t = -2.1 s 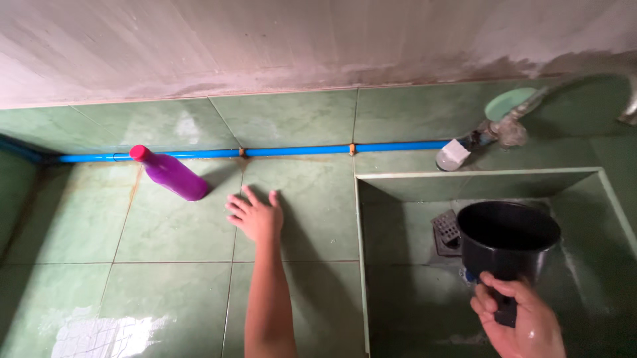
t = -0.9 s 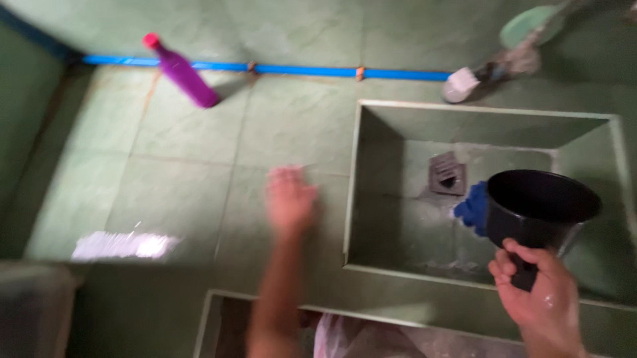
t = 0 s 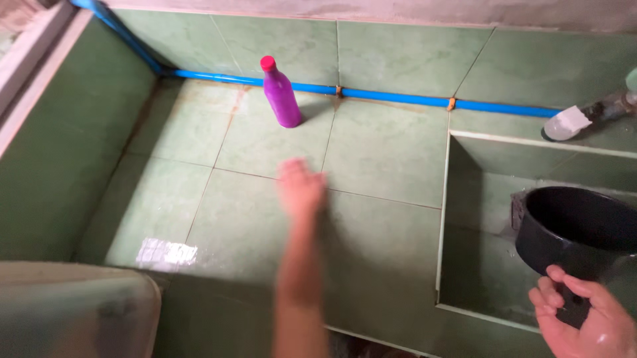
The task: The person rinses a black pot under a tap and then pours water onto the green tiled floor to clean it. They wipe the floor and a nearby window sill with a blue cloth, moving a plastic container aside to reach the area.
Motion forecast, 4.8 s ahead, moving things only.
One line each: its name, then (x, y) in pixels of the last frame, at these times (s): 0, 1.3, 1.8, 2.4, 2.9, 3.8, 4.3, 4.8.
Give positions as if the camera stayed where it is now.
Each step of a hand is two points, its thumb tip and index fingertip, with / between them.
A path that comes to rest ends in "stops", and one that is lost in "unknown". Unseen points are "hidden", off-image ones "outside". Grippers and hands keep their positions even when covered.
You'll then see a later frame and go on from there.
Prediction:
black pot with handle: (575, 234) (583, 221) (557, 195) (596, 168) (636, 164) (602, 204) (583, 198) (606, 195)
clear tap knob: outside outside (625, 102) (636, 85) outside stops
left hand: (321, 178)/(299, 164) (541, 204)/(538, 209) (526, 189)/(496, 187) (550, 153)/(528, 180) (604, 154)/(573, 148) (596, 202)/(569, 177) (558, 208)/(546, 176) (568, 190)/(558, 179)
right hand: (574, 287)/(564, 285) (614, 266)/(595, 270) outside/(600, 93) (614, 64)/(612, 77) (598, 145)/(601, 131) (544, 214)/(542, 186) (548, 217)/(536, 209) (612, 240)/(600, 234)

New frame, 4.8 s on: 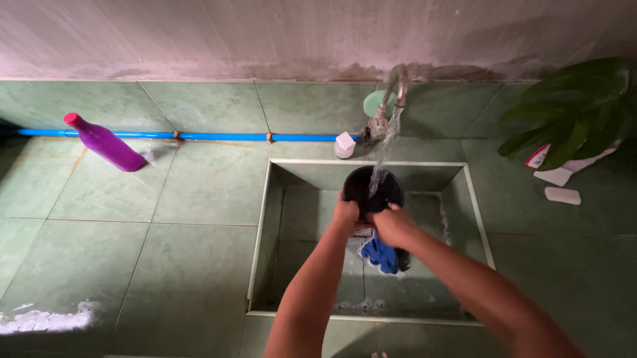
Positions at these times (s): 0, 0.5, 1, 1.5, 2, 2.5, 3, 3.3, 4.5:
black pot with handle: (373, 193) (367, 209) (309, 168) (308, 134) (366, 204) (370, 197) (371, 204) (374, 199) (370, 209)
left hand: (353, 193)/(352, 186) (333, 195)/(341, 202) (251, 211)/(232, 201) (248, 208)/(219, 197) (245, 206)/(218, 194) (245, 204)/(218, 194) (245, 204)/(218, 193) (245, 204)/(217, 193) (345, 168)/(327, 146)
right hand: (374, 225)/(369, 222) (376, 227)/(375, 221) (325, 169)/(323, 166) (329, 155)/(328, 146) (370, 230)/(367, 223) (373, 222)/(371, 214) (375, 221)/(374, 213) (373, 221)/(372, 213) (381, 230)/(376, 221)

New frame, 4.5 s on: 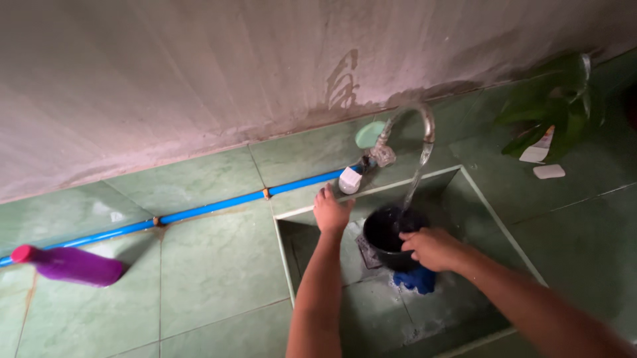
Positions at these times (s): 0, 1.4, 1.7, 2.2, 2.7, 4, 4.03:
black pot with handle: (395, 237) (406, 241) (404, 266) (394, 244) (389, 255) (415, 247) (416, 246)
purple bottle with red cap: (72, 266) (72, 266) (72, 266) (72, 266) (72, 266) (362, 256) (365, 256)
left hand: (351, 202)/(325, 184) (355, 219)/(362, 216) (255, 238)/(249, 227) (310, 225)/(299, 210) (195, 252)/(169, 252) (363, 239)/(359, 231) (363, 236)/(363, 229)
right hand: (414, 255)/(404, 247) (425, 249)/(411, 250) (427, 279)/(421, 278) (415, 264)/(407, 261) (405, 269)/(398, 261) (391, 269)/(391, 262) (393, 269)/(392, 261)

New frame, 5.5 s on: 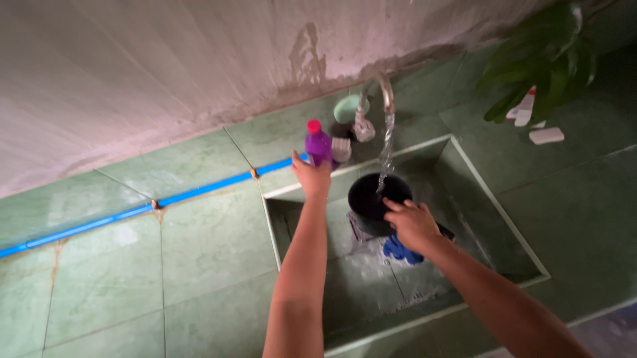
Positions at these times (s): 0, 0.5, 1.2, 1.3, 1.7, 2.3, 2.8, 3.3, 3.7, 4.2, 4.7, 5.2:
black pot with handle: (379, 203) (382, 221) (384, 229) stops
purple bottle with red cap: (318, 147) (328, 156) stops
blue cloth: (402, 250) (402, 250) (402, 250) (402, 250) (402, 250) (402, 250) (402, 250) (422, 187) (398, 230) (398, 230) (398, 230) (374, 234)
left hand: (326, 160)/(296, 153) (384, 172)/(387, 178) (383, 188)/(383, 189) (383, 187)/(379, 187) (371, 159)/(378, 168) (383, 181)/(383, 184) (389, 213)/(389, 207) (386, 207)/(388, 197) (386, 206)/(385, 190) (385, 198)/(377, 192) (372, 202)/(369, 203) (360, 227)/(365, 225)
right hand: (398, 228)/(391, 226) (399, 246)/(387, 239) (387, 212)/(379, 208) (380, 198)/(372, 196) (372, 171)/(360, 173) (367, 173)/(360, 174) (418, 239)/(427, 238) (423, 178)/(423, 178) (389, 178)/(388, 183) (364, 131)/(363, 134) (362, 126)/(352, 136) (374, 240)/(366, 226)

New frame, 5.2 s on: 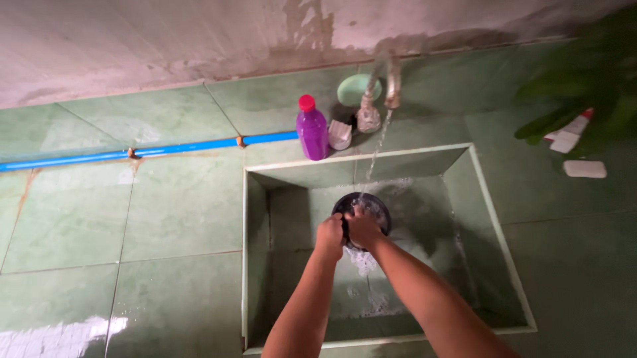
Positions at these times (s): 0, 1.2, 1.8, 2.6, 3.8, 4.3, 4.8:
blue cloth: (347, 229) (375, 218) (377, 219) (343, 251) (57, 350) (21, 308) outside
left hand: (338, 216)/(344, 215) (378, 190)/(375, 186) (391, 191)/(385, 204) (343, 220)/(343, 228) (112, 277)/(115, 265) (53, 325)/(39, 308) outside
right hand: (352, 231)/(348, 215) (389, 189)/(358, 201) (357, 232)/(361, 231) (327, 253)/(331, 248) (160, 264)/(153, 247) (81, 313)/(94, 275) outside

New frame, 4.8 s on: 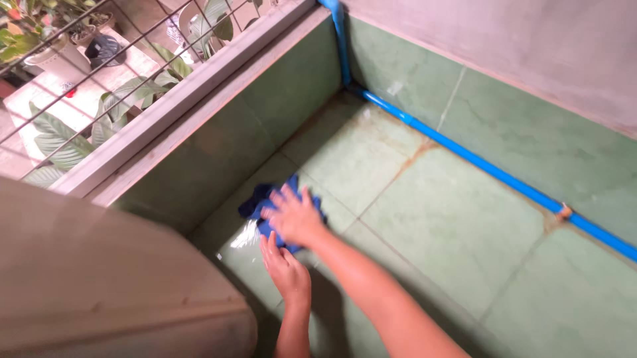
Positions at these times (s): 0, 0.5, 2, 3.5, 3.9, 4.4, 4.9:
blue cloth: (282, 214) (453, 191) (295, 154) (490, 321) (346, 316) outside outside
left hand: (285, 251)/(274, 234) (306, 236)/(288, 225) (316, 255)/(293, 240) (346, 317)/(335, 292) outside/(301, 354) outside/(385, 349) outside/(419, 348)
right hand: (276, 222)/(268, 209) (445, 193)/(463, 173) (258, 167)/(276, 143) (433, 329)/(466, 294) (305, 355)/(314, 310) outside/(419, 346) (622, 293)/outside

